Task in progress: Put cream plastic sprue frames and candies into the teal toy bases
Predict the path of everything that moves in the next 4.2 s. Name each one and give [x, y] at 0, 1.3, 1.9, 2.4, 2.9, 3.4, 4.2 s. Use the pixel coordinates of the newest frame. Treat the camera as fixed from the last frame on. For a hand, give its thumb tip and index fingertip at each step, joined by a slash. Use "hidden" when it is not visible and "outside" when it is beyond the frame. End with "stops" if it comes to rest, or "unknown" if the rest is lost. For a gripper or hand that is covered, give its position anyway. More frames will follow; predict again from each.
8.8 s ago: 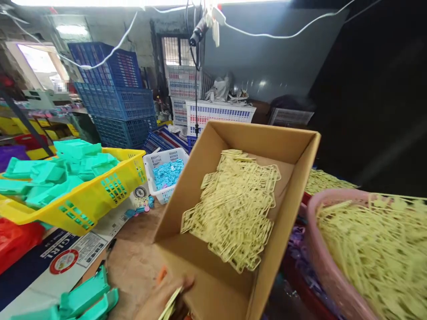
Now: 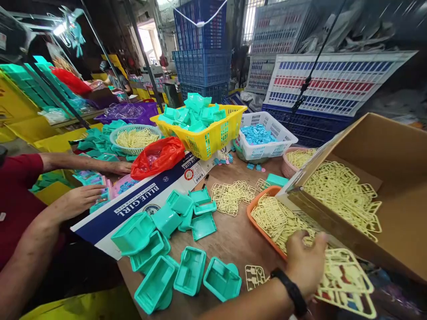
cream sprue frame with toy utensils: hidden hidden hidden [243, 314] [243, 314] [243, 314] outside
bunch of cream sprue frames: [344, 283] [288, 313] stops
cream sprue frame: hidden [234, 191] [235, 176] [293, 229] [319, 243] [293, 262] outside

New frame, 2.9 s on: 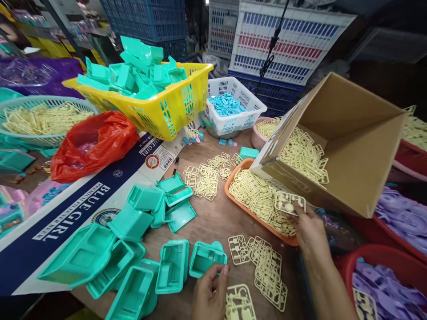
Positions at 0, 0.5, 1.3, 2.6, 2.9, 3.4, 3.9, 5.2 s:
teal toy base: [207, 258] [207, 258] [207, 258] [207, 258] [207, 258] [207, 258] [207, 258] [228, 308]
cream sprue frame with toy utensils: [239, 304] [239, 304] outside outside outside stops
cream sprue frame: [290, 204] [273, 227] [250, 302] outside outside outside outside outside
left hand: [227, 267]/[231, 281] [222, 253]/[224, 268] outside/[216, 310] outside outside outside outside outside
right hand: [287, 200]/[291, 201] [269, 236]/[267, 227] outside/[258, 301] outside outside/[281, 308] outside/[291, 316] outside outside

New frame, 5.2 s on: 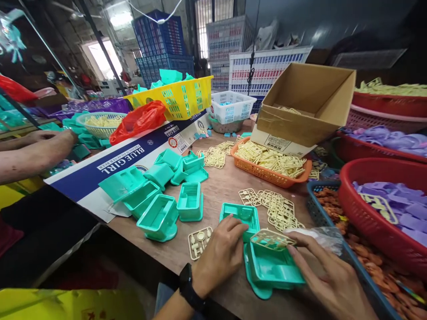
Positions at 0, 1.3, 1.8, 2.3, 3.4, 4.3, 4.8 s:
teal toy base: [190, 201] [190, 201] [190, 198] [205, 188] [236, 177] stops
teal toy base: [159, 217] [159, 217] [159, 217] [159, 217] [163, 209] [217, 192] [215, 176]
cream sprue frame: [272, 239] [268, 252] stops
cream sprue frame: hidden hidden [278, 208] [268, 178] [224, 186] [241, 178] [241, 178]
cream sprue frame: hidden hidden hidden hidden hidden [275, 208] [272, 189]
left hand: [238, 232]/[251, 229] [242, 226]/[243, 229] [195, 203]/[197, 203] [208, 199]/[211, 199] [173, 209]/[175, 205] [213, 192]/[217, 192] [192, 186]/[196, 186]
right hand: [294, 253]/[288, 238] [297, 231]/[291, 233] [274, 203]/[282, 211] [277, 173]/[284, 180] [224, 197]/[223, 179] [271, 204]/[276, 200] [268, 187]/[280, 198]

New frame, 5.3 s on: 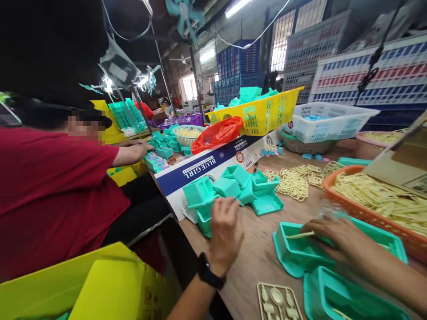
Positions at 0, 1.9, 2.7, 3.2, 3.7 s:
teal toy base: [209, 218] [290, 248] [285, 245] stops
teal toy base: [199, 192] [199, 192] [238, 227] [237, 232] [237, 232]
cream sprue frame: hidden hidden hidden outside [255, 216]
left hand: [236, 208]/[241, 203] [276, 261]/[268, 222] [238, 240]/[242, 236] [276, 310]/[275, 287] outside/[278, 290]

